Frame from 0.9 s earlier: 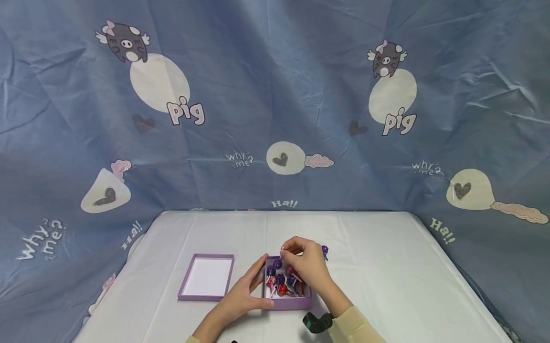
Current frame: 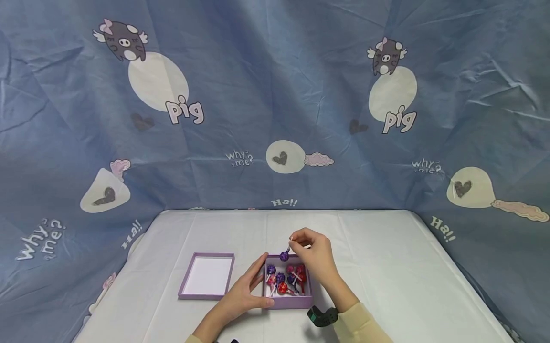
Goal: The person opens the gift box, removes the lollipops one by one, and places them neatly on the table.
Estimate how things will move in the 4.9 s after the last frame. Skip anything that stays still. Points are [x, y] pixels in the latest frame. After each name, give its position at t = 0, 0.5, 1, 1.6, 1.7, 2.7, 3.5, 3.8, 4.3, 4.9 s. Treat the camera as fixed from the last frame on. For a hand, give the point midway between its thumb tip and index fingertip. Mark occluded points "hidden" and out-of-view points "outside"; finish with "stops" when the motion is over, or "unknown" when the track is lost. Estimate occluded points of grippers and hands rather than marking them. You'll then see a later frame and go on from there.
purple lollipop: [284, 255] [288, 251] [291, 250] [311, 242] [316, 241] [333, 243] stops
right hand: [284, 241] [289, 237] [291, 236] [313, 230] [317, 229] [335, 232] [336, 235] [338, 236] [337, 237] [344, 244]

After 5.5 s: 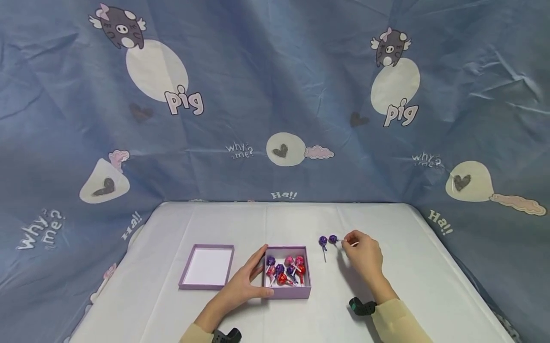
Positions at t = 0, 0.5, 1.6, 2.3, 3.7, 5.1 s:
right hand: [339, 242] [335, 247] [330, 250] [331, 250] [327, 237] [291, 257]

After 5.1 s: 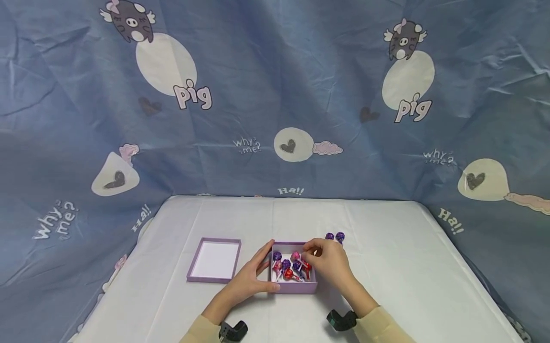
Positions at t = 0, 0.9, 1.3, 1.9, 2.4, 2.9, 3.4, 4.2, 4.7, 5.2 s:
pink lollipop: [297, 256] [295, 257] [293, 258] [288, 261] [289, 251] [292, 246] [300, 242] [335, 234] [349, 234] [350, 233]
right hand: [297, 253] [295, 262] [296, 261] [296, 269] [296, 262] [297, 261] [306, 258] [332, 252] [344, 252] [346, 250]

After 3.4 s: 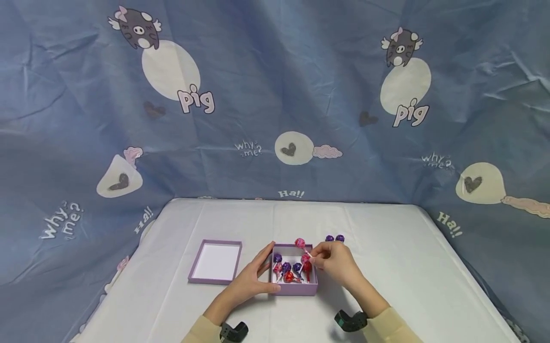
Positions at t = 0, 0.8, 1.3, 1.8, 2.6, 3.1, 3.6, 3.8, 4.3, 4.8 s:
pink lollipop: [300, 244] [335, 236] [349, 237] stops
right hand: [306, 259] [332, 254] [344, 254] [346, 252] [349, 254] stops

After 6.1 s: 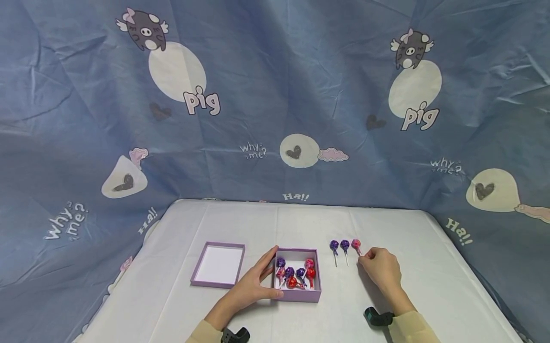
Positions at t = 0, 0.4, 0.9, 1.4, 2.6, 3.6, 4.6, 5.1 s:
right hand: [359, 262] [357, 261] [358, 253] [357, 244] [323, 239] [287, 256] [272, 270] [272, 268]

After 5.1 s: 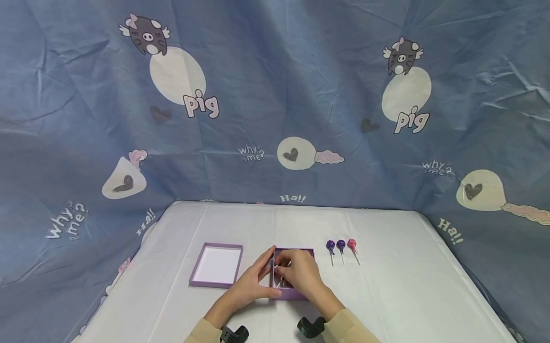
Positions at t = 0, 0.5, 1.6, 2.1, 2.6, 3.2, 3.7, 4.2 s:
purple lollipop: hidden [278, 266] [281, 254] [283, 252] [285, 249] [294, 242] [304, 238] [315, 237]
right hand: [270, 267] [273, 263] [281, 253] [284, 250] [287, 247] [296, 240] [306, 235] [319, 236]

